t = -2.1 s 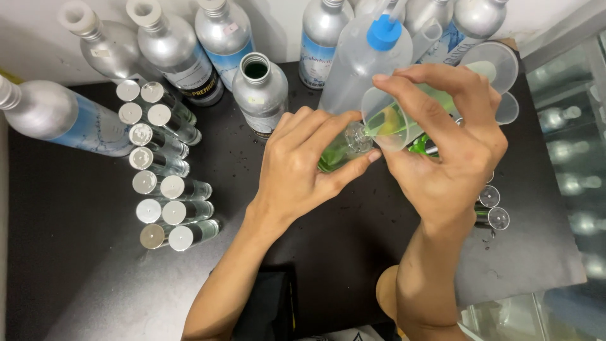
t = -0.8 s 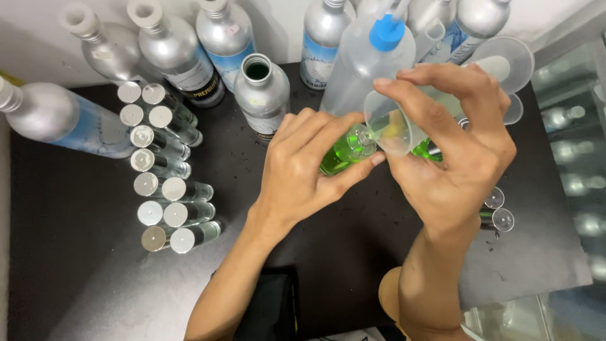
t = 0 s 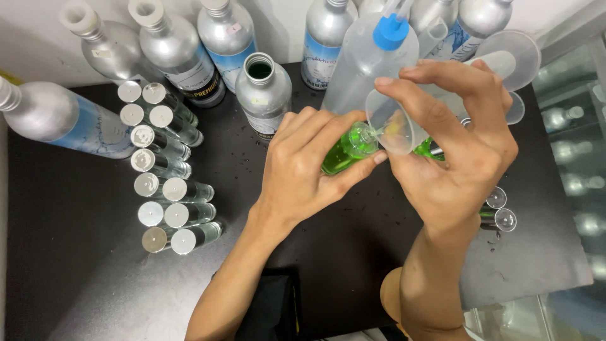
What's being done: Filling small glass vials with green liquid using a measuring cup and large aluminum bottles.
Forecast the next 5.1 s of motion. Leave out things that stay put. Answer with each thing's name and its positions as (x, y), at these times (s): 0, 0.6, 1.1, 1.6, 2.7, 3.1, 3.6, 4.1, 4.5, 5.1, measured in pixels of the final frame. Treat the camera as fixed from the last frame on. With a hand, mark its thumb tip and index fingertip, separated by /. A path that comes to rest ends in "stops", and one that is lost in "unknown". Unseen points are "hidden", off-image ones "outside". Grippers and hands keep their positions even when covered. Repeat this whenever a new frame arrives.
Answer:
small glass vial of green liquid: (347, 150) (349, 150) (347, 149) (288, 119) (315, 132) (320, 134) (323, 136) (325, 139) (329, 152) (333, 157)
translucent plastic measuring cup: (425, 105) (432, 102) (425, 123) (322, 159) (308, 140) stops
silver spray cap with dip tube: hidden hidden hidden hidden (359, 160) (394, 153) (420, 130) (419, 135) (374, 124) (363, 130)
left hand: (384, 155)/(361, 119) (384, 158)/(362, 118) (379, 164)/(367, 121) (320, 114)/(295, 90) (351, 133)/(329, 104) (354, 137)/(334, 108) (362, 144)/(339, 99) (365, 147)/(344, 101) (369, 160)/(355, 111) (368, 158)/(365, 116)
right hand: (401, 110)/(385, 87) (395, 123)/(371, 95) (391, 131)/(428, 81) (316, 185)/(313, 142) (354, 175)/(350, 156) (378, 174)/(376, 134) (405, 129)/(412, 109) (386, 140)/(422, 111) (351, 147)/(397, 93) (357, 151)/(416, 61)

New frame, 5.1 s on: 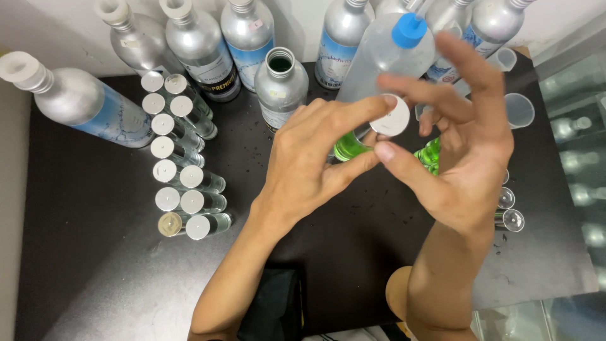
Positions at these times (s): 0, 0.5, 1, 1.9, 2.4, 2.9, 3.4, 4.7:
small glass vial of green liquid: (352, 144) (355, 152) (358, 158) (351, 158) (360, 156) (434, 192) (427, 202) (431, 207)
silver spray cap with dip tube: (383, 118) (389, 125) (397, 129) (391, 129) (400, 133) (484, 189) (462, 200) (464, 204)
left hand: (387, 147)/(386, 104) (390, 150)/(396, 123) (397, 154)/(405, 129) (394, 157)/(397, 122) (395, 155)/(404, 122) (487, 217)/(503, 179) (470, 218)/(480, 188) (464, 218)/(457, 203)
right hand: (377, 138)/(439, 52) (365, 140)/(430, 68) (370, 138)/(426, 74) (357, 147)/(426, 62) (368, 146)/(404, 89) (453, 219)/(487, 201) (456, 213)/(469, 207) (454, 218)/(459, 218)

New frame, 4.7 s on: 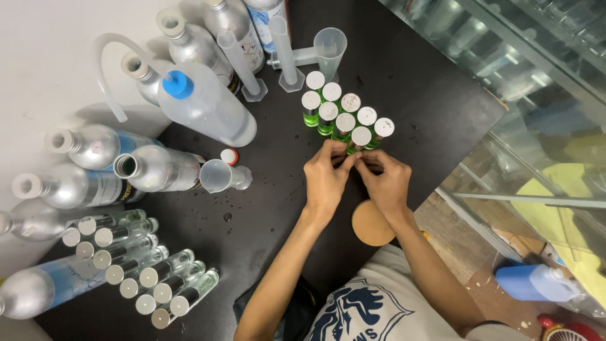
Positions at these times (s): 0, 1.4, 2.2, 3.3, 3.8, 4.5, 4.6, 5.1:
translucent plastic measuring cup: (223, 176) (223, 176) (223, 176) (202, 202) (190, 223) (187, 253) (181, 254) (177, 234)
open aluminum bottle: (161, 170) (161, 170) (161, 170) (161, 170) (161, 170) (177, 173) (190, 176) (235, 174)
left hand: (360, 154)/(346, 147) (356, 155)/(344, 150) (325, 179)/(319, 175) (221, 210)/(180, 200) (206, 224)/(167, 223) (205, 255)/(164, 250) (199, 255)/(158, 251) (194, 239)/(153, 230)
right hand: (356, 157)/(359, 154) (370, 160)/(382, 141) (346, 176)/(349, 168) (201, 172)/(210, 145) (199, 187)/(204, 165) (165, 221)/(155, 168) (180, 226)/(170, 177) (225, 221)/(200, 174)

